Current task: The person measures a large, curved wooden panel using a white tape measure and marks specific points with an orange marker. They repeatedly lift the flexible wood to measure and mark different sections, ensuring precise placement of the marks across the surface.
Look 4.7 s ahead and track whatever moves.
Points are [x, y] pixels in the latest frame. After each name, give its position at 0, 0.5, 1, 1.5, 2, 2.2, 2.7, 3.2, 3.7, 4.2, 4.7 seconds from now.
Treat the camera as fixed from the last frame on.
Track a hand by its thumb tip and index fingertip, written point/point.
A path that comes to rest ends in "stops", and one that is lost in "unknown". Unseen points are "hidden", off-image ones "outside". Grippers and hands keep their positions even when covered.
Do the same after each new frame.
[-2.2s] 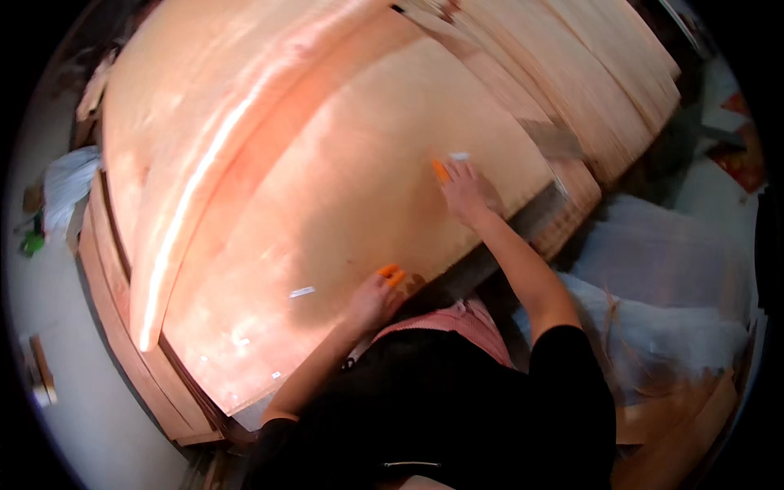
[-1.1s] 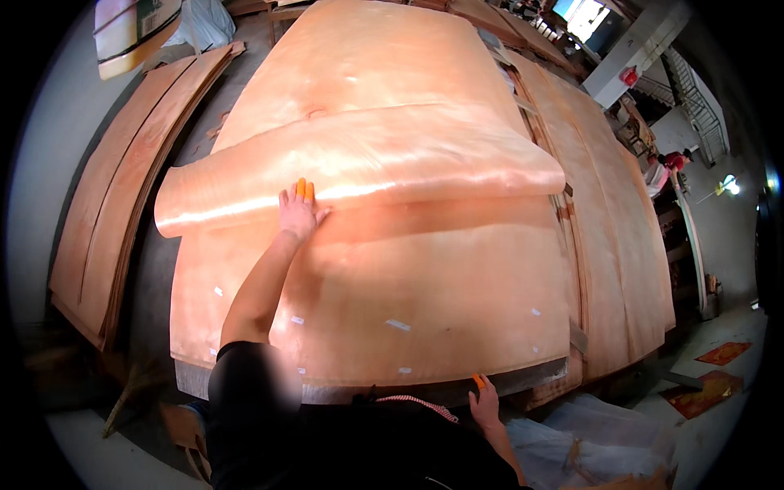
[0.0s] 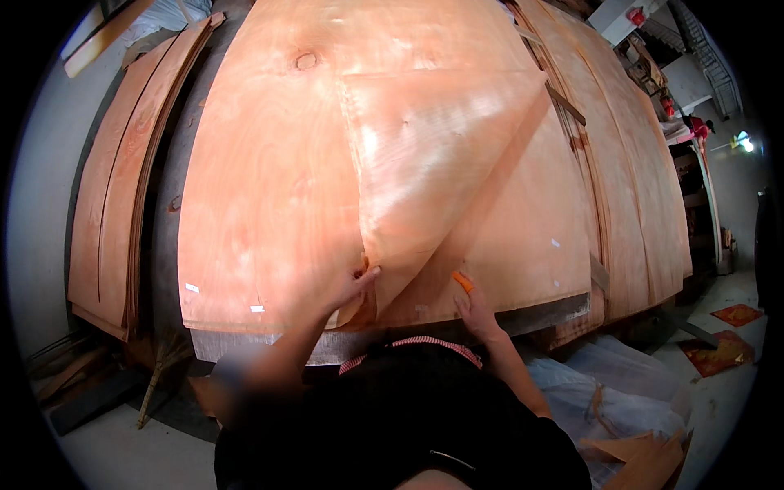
large flexible wood veneer sheets: [386, 135] [388, 149] [398, 118] [427, 132] [419, 141] [435, 144] [436, 149] [441, 111] [452, 83] [411, 102] [398, 86]
left hand: [377, 272]/[374, 277] [374, 212]/[386, 213] [376, 162]/[385, 161] [508, 265]/[502, 260] [489, 256]/[485, 251] [501, 264]/[496, 252] [324, 306]/[319, 279] [284, 201]/[271, 198] [317, 17]/outside [384, 153]/[375, 123] [285, 115]/[252, 103]
right hand: [458, 299]/[460, 276] [460, 309]/[462, 290] [459, 312]/[459, 299] [536, 282]/[557, 265] [477, 316]/[477, 304] [454, 302]/[452, 292] [458, 265]/[452, 253] [472, 272]/[472, 255] [484, 275]/[500, 257] [486, 273]/[503, 255] [486, 264]/[498, 249]

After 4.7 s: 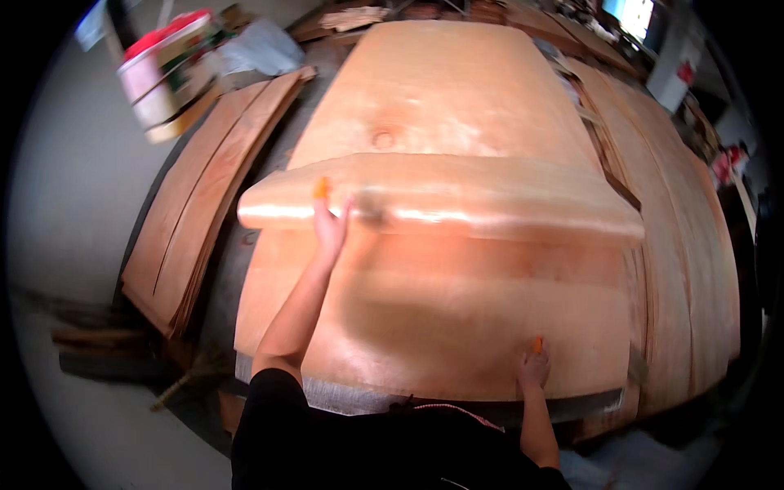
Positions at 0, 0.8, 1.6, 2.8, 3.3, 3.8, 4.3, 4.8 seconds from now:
long white perforated tape: hidden [347, 142] [346, 199] [337, 175] stops
torn length of white tape: hidden hidden hidden [616, 397] [547, 380] [548, 381] [549, 382] [555, 385]
left hand: [347, 196]/[321, 180] [394, 217]/[398, 212] [409, 287]/[426, 281] [483, 369]/[487, 351] [524, 410]/[536, 385] [533, 407]/[544, 385] stops
right hand: [525, 355]/[538, 341] [492, 355]/[490, 343] [471, 330]/[461, 339] [619, 406]/[617, 399] [554, 383]/[554, 384] [550, 384]/[551, 386] [551, 384]/[550, 387] [561, 389]/[561, 389]

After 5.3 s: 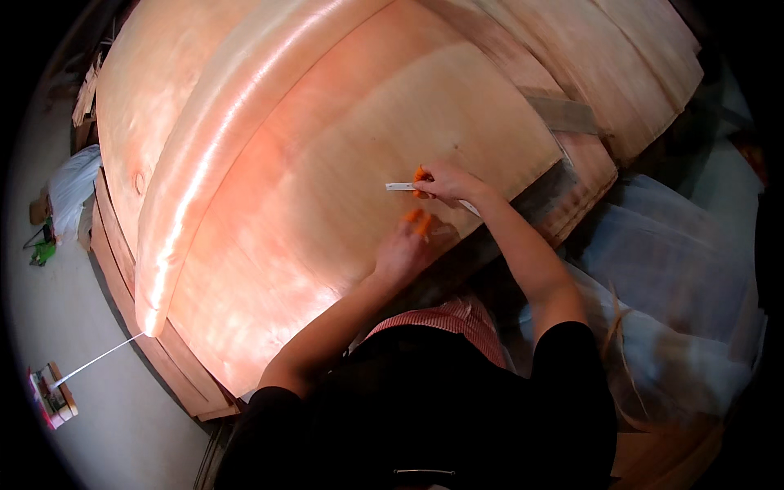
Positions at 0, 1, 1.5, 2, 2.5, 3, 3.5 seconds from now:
torn length of white tape: [402, 186] [419, 213] [369, 281] [362, 282] [377, 277] [340, 269] [299, 309]
left hand: [431, 248]/[426, 219] [378, 284]/[359, 255] [368, 320]/[348, 297] [374, 322]/[357, 294] [387, 315]/[369, 289] [376, 310]/[366, 286] [318, 328]/[287, 324]
right hand: [417, 185]/[421, 186] [430, 214]/[428, 215] [375, 280]/[381, 281] [368, 279]/[377, 280] [378, 280]/[386, 274] [347, 269]/[355, 270] [304, 308]/[307, 309]

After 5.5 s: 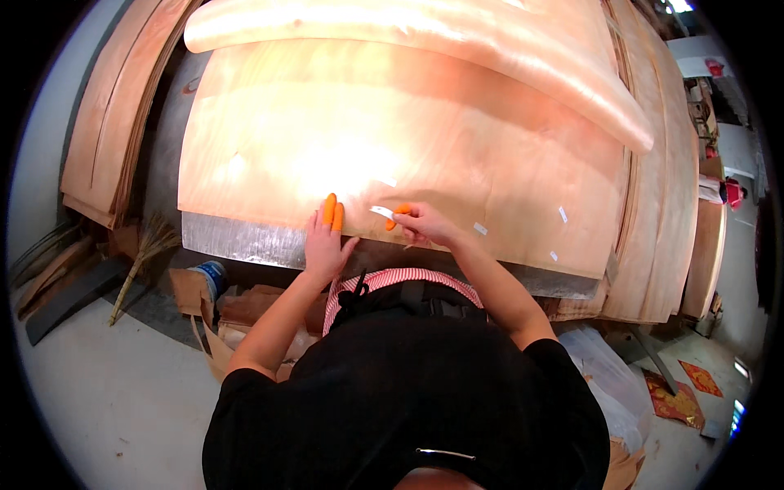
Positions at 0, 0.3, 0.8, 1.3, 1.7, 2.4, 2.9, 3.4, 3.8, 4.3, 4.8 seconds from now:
torn length of white tape: [383, 212] [388, 218] [382, 217] [428, 186] [474, 196] [491, 199] [483, 192] [484, 194] [479, 193] [481, 194] [535, 189]
left hand: [356, 239]/[339, 205] [394, 254]/[378, 215] [395, 257]/[381, 218] [396, 254]/[387, 217] [360, 236]/[356, 205] [386, 224]/[382, 200] [388, 236]/[391, 209] [456, 230]/[467, 202] [465, 231]/[477, 195] [473, 228]/[481, 195] [466, 225]/[477, 198]
right hand: [395, 218]/[392, 227] [389, 220]/[391, 229] [388, 221]/[391, 229] [437, 192]/[438, 194] [477, 210]/[465, 206] [497, 211]/[490, 210] [488, 198]/[485, 204] [490, 199]/[486, 204] [481, 198]/[479, 201] [480, 197]/[481, 200] [538, 197]/[539, 199]

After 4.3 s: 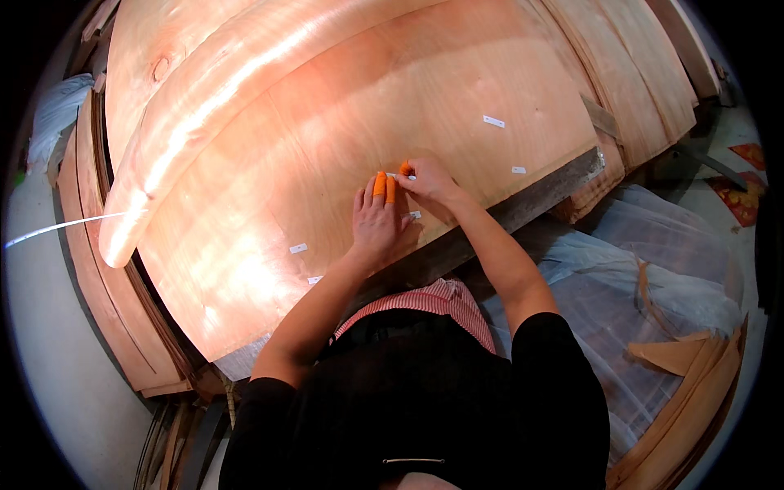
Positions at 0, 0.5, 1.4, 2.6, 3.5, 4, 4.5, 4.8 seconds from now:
torn length of white tape: [394, 176] [443, 123] [223, 304] [206, 280] [220, 335] [220, 341] [213, 350] [213, 350]
left hand: [410, 215]/[391, 180] [405, 214]/[395, 182] [249, 337]/[222, 327] [224, 315]/[207, 307] [246, 349]/[220, 339] [249, 348]/[228, 335] [202, 342]/[195, 331] [154, 284]/[142, 271]
right hand: [398, 178]/[404, 176] [452, 128]/[457, 127] [233, 297]/[240, 300] [212, 270]/[215, 267] [231, 328]/[236, 327] [232, 299]/[241, 297] [294, 241]/[292, 216] [291, 248]/[292, 222]

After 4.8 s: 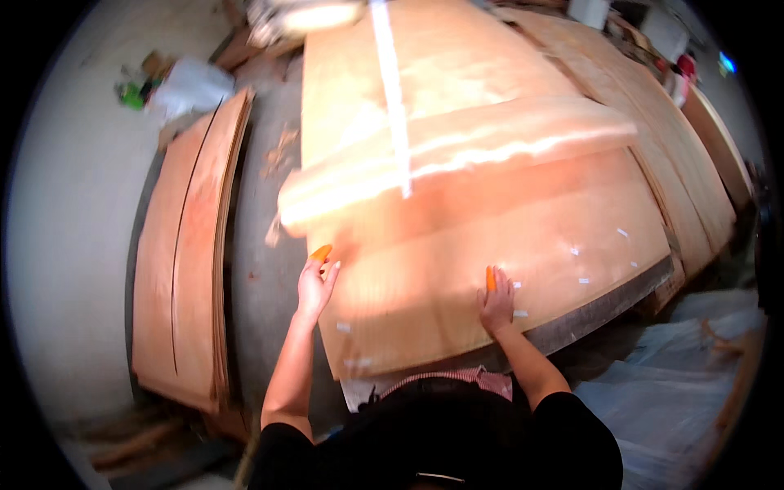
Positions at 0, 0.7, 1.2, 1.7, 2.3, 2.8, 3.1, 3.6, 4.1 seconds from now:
large flexible wood veneer sheets: [441, 129] [459, 132] [463, 155] [475, 151] [485, 173] [479, 197] [480, 189] [471, 170] [464, 130]
left hand: [338, 266]/[328, 249] [378, 243]/[364, 227] [347, 233]/[329, 214] [370, 214]/[361, 217] [399, 286]/[384, 276] [407, 285]/[391, 280] [399, 262]/[383, 265] [369, 166]/[363, 163] [333, 127]/[324, 122]
right hand: [482, 293]/[494, 270] [476, 295]/[490, 275] [477, 293]/[491, 271] [477, 292]/[490, 269] [478, 290]/[488, 275] [485, 301]/[488, 288] [481, 294]/[485, 281] [475, 296]/[478, 283] [475, 305]/[478, 293]

